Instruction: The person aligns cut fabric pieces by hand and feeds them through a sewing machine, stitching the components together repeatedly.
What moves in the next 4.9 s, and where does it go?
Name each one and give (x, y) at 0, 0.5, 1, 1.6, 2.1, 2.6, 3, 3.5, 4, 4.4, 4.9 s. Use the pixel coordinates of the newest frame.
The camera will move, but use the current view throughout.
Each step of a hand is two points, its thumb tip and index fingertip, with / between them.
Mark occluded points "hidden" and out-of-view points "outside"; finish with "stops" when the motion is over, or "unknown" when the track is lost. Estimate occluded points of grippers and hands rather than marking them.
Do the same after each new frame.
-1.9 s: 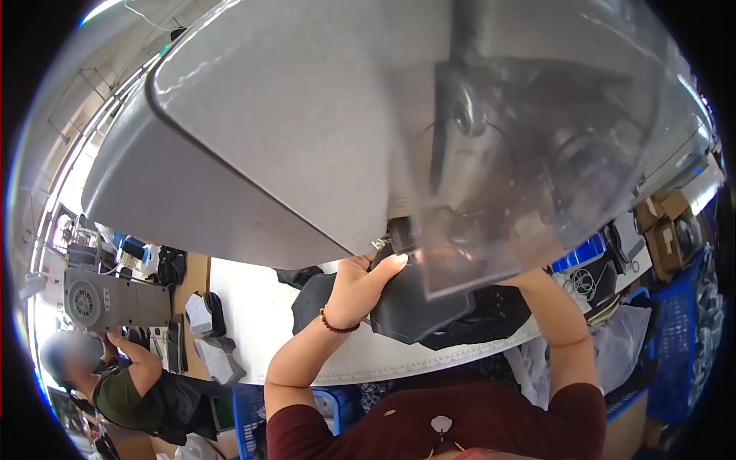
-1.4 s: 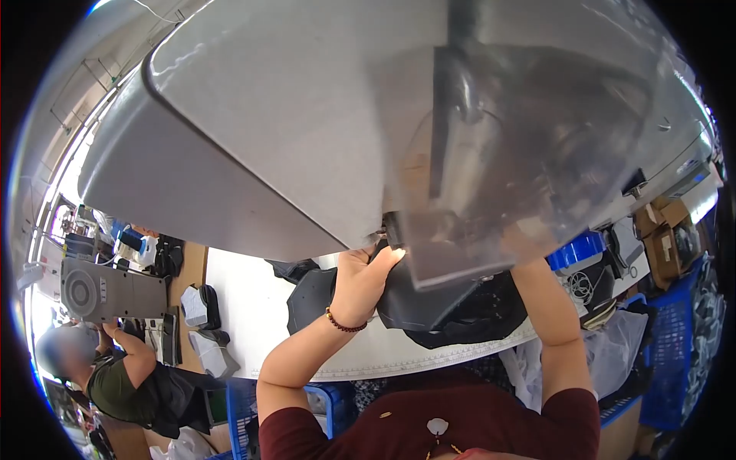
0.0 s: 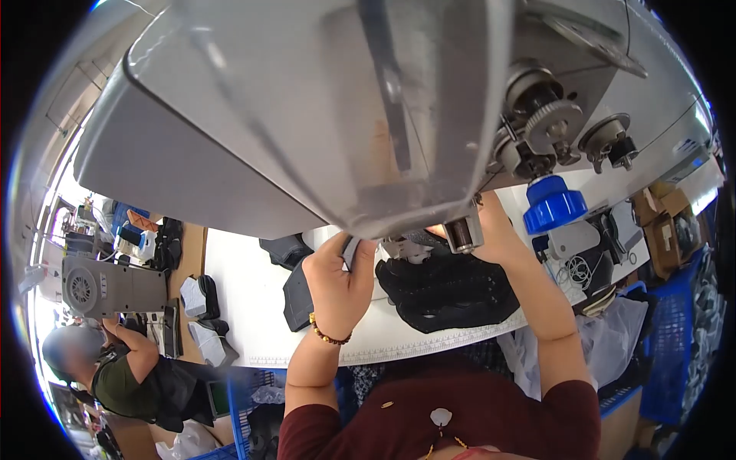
dark gray fabric panel: hidden (353, 256) (350, 244) (361, 240) (357, 241) (353, 239) (353, 233) hidden hidden hidden hidden
black mesh fabric piece: hidden hidden hidden (433, 263) (438, 267) (441, 275) (434, 274) (433, 275) (448, 265) (460, 272) (422, 252)
left hand: (374, 237)/(370, 234) (407, 267)/(414, 245) (404, 263)/(407, 250) (395, 276)/(402, 250) (400, 268)/(409, 255) (395, 266)/(404, 256) (378, 259)/(391, 248) (369, 247)/(376, 237) (371, 231)/(370, 222) (393, 252)/(387, 236) (408, 266)/(411, 281)
right hand: (430, 227)/(429, 207) (433, 227)/(435, 214) (437, 227)/(431, 207) (435, 248)/(435, 219) (432, 249)/(431, 218) (450, 258)/(445, 241) (440, 254)/(435, 239) (428, 249)/(434, 235) (434, 231)/(436, 217) (448, 243)/(441, 223) (435, 262)/(415, 254)

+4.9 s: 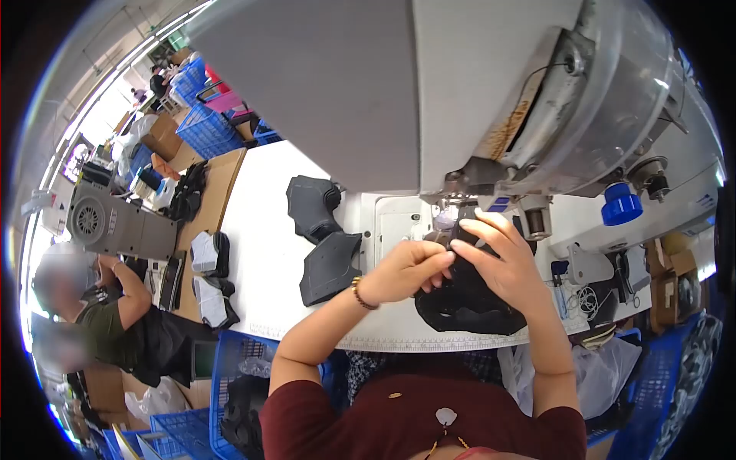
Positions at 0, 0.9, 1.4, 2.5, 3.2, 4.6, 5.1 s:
black mesh fabric piece: (466, 247) (462, 248) (462, 252) (464, 244) (467, 237) (481, 240) hidden
dark gray fabric panel with dashed marks: (329, 268) (367, 274) (431, 290) (434, 283) (440, 279) (439, 268) (438, 271)
left hand: (450, 258)/(448, 274) (369, 230)/(364, 228) (442, 234)/(438, 238) (438, 221)/(442, 227) (441, 216)/(444, 218) (458, 251)/(446, 206) (453, 243)/(443, 209)
right hand: (476, 259)/(461, 247) (470, 236)/(468, 221) (470, 246)/(463, 225) (469, 246)/(468, 222) (462, 250)/(464, 212) (478, 260)/(473, 269) (477, 250)/(477, 263)

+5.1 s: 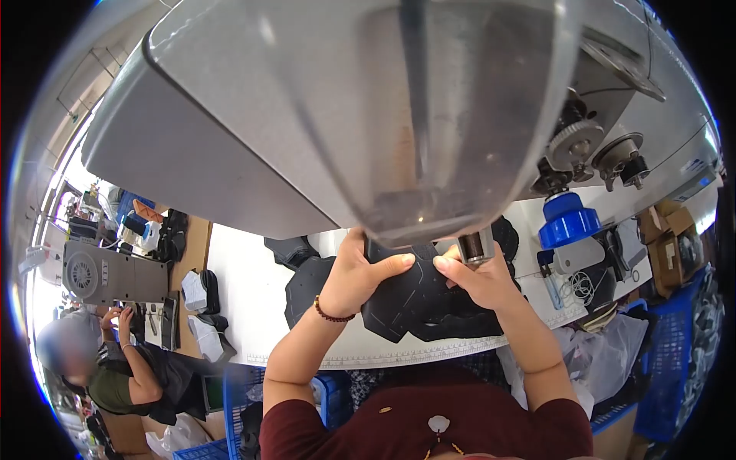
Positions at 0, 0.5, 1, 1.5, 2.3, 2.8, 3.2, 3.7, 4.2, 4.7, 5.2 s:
dark gray fabric panel with dashed marks: (403, 290) (388, 285) (364, 258) (348, 255) (356, 244) hidden hidden hidden (317, 197) (317, 197) hidden
dark gray fabric panel: (290, 250) (290, 250) (290, 250) (290, 250) (290, 250) (290, 250) (290, 250) (290, 250) (287, 237) (279, 241) (400, 304)
black mesh fabric piece: hidden hidden hidden hidden hidden hidden hidden (450, 285) (450, 285) (430, 284) (442, 263)
left hand: (412, 260)/(400, 224) (397, 241)/(405, 228) (377, 222)/(376, 204) (412, 258)/(410, 249) (402, 259)/(401, 253) (382, 252)/(393, 236) (387, 242)/(386, 235) (353, 197)/(350, 181) (284, 222)/(276, 203) (284, 217)/(273, 207) (387, 269)/(388, 266)
right hand: (439, 264)/(442, 275) (435, 254)/(431, 247) (420, 247)/(421, 245) (439, 210)/(437, 196) (440, 232)/(436, 216) (450, 241)/(439, 230) (438, 245)/(440, 228) (503, 178)/(509, 163) (464, 217)/(468, 202) (421, 302)/(423, 274) (433, 268)/(441, 261)

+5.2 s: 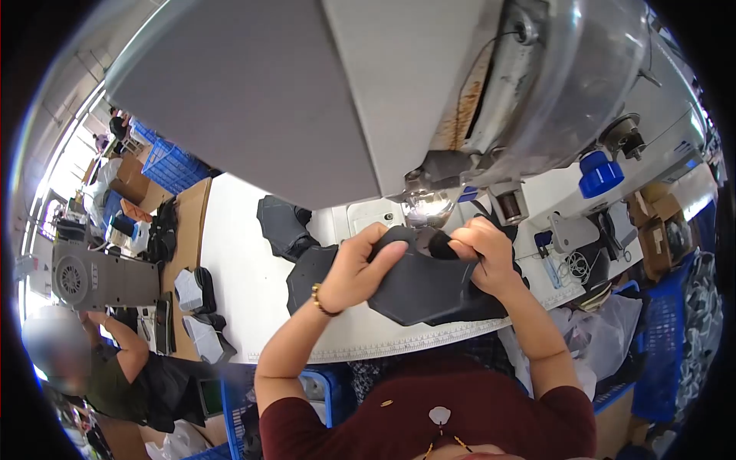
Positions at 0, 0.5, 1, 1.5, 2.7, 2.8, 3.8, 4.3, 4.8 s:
dark gray fabric panel: (420, 282) (426, 270) (431, 268) (434, 263) (437, 247) (420, 239) (362, 239) (374, 215) (384, 221)
black mesh fabric piece: (447, 245) (455, 227) hidden hidden hidden hidden hidden (442, 258) (451, 247)
left hand: (402, 249)/(400, 246) (413, 226)/(413, 235) (412, 225)/(416, 234) (407, 216)/(416, 214) (445, 248)/(412, 218) (444, 248)/(427, 221) (426, 244)/(434, 232) (409, 247)/(417, 227) (416, 251)/(425, 235)
right hand: (446, 246)/(453, 239) (436, 239)/(452, 226) (445, 239)/(442, 211) (450, 214)/(452, 200) (451, 204)/(451, 182) (452, 209)/(452, 191) (452, 207)/(446, 195) (443, 231)/(448, 208) (461, 239)/(450, 217)

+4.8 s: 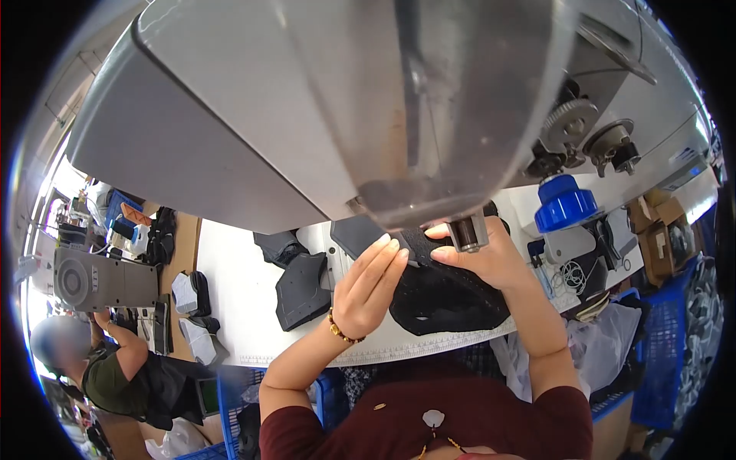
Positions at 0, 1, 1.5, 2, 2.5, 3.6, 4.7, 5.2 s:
black mesh fabric piece: (435, 259) (438, 276) (428, 279) (438, 278) (451, 275) (423, 254) (420, 266) (423, 258)
dark gray fabric panel with dashed marks: (302, 290) (302, 290) (302, 290) (302, 290) (302, 290) (302, 295) (396, 304) (395, 296)
left hand: (392, 266)/(400, 250) (386, 265)/(396, 255) (373, 247)/(383, 240) (369, 240)/(381, 232) (366, 233)/(365, 225) (321, 274)/(306, 255) (385, 245)/(390, 250) (381, 228)/(388, 228)
right hand: (438, 254)/(428, 231) (457, 272)/(449, 257) (442, 263)/(436, 250) (438, 248)/(434, 240) (436, 236)/(432, 230) (433, 258)/(419, 238) (426, 262)/(417, 246) (427, 251)/(415, 231)

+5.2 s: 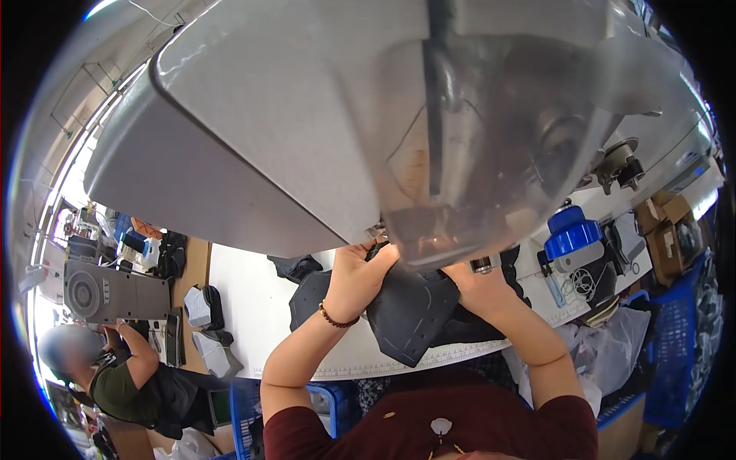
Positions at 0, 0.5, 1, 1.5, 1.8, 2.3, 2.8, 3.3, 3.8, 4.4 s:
black mesh fabric piece: (436, 274) (451, 275) (466, 277) hidden hidden hidden hidden hidden hidden hidden
dark gray fabric panel with dashed marks: (411, 313) (415, 308) (413, 306) (414, 299) (414, 299) (408, 300) (388, 289) (381, 269) hidden hidden
left hand: (395, 245)/(401, 245) (399, 248)/(404, 247) (411, 267)/(385, 234) (416, 272)/(400, 238) (418, 272)/(395, 230) (415, 267)/(399, 235) (405, 250)/(402, 232) (388, 243)/(372, 212) (413, 279)/(382, 246) (411, 264)/(419, 251)
right hand: (440, 266)/(428, 248) (437, 267)/(425, 244) (442, 285)/(443, 251) (441, 283)/(430, 276) (446, 274)/(438, 282) (443, 273)/(439, 274) (438, 259)/(438, 255) (429, 269)/(432, 263) (482, 256)/(486, 237) (430, 212)/(425, 187)

